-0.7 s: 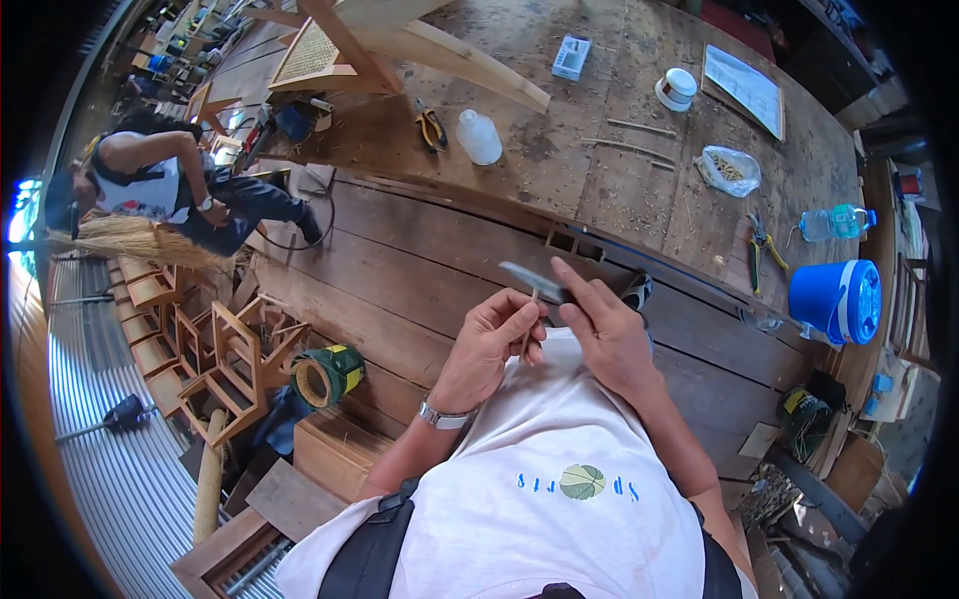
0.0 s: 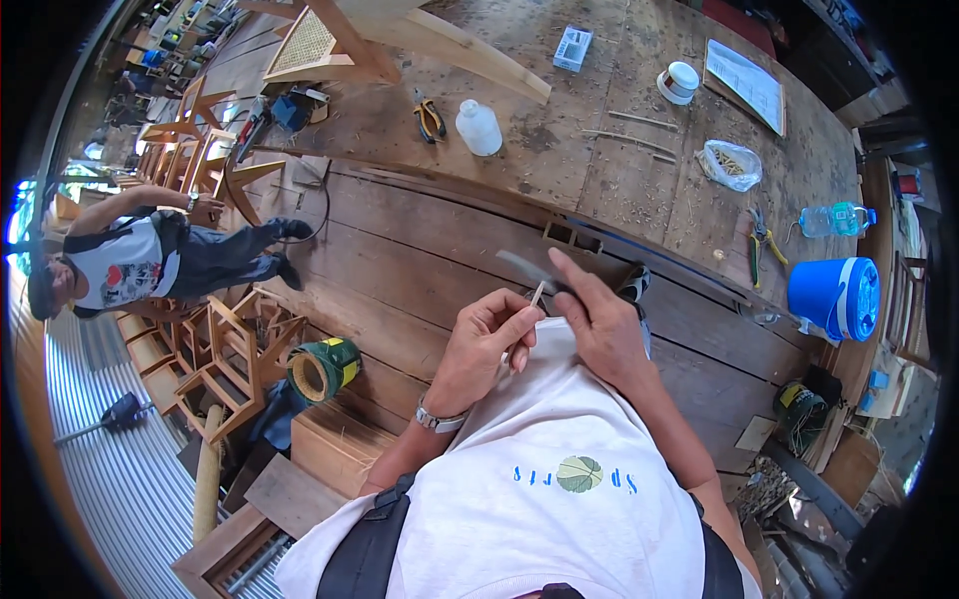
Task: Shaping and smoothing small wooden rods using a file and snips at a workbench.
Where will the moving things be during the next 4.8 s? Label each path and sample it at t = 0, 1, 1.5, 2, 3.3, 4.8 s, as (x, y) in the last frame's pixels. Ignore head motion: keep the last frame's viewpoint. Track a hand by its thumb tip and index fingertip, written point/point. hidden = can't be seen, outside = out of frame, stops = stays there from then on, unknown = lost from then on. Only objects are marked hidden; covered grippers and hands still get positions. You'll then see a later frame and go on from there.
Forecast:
flat metal blade tool with dark handle: (535, 274) (559, 258) (590, 269) (570, 234) (532, 282) (560, 265)
small thin wooden rod: (532, 305) (544, 320) (548, 288) (557, 286) (537, 294) (524, 303)
left hand: (534, 310)/(538, 319) (543, 332)/(540, 337) (546, 266)/(539, 266) (550, 300)/(558, 303) (533, 303)/(544, 309) (520, 307)/(538, 322)
right hand: (559, 302)/(551, 258) (581, 286)/(576, 254) (567, 297)/(566, 297) (580, 265)/(581, 235) (561, 301)/(553, 256) (576, 284)/(571, 244)

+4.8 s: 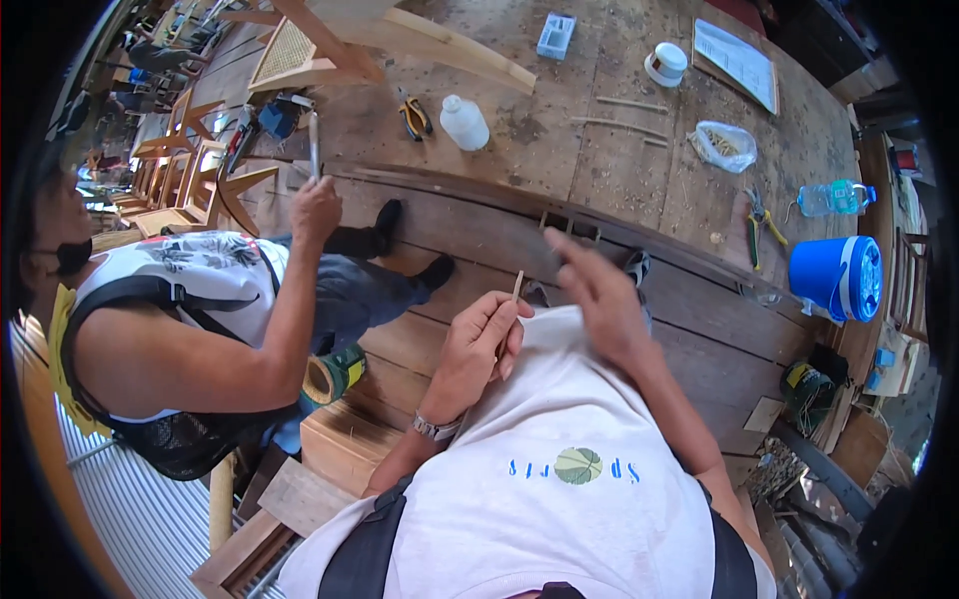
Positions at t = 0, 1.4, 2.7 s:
flat metal blade tool with dark handle: (548, 259) (507, 277) (518, 276)
small thin wooden rod: (514, 299) (513, 300) (533, 285)
left hand: (510, 304)/(529, 318) (513, 303)/(525, 325) (528, 292)/(541, 313)
right hand: (566, 277)/(559, 237) (537, 297)/(521, 262) (547, 296)/(536, 244)

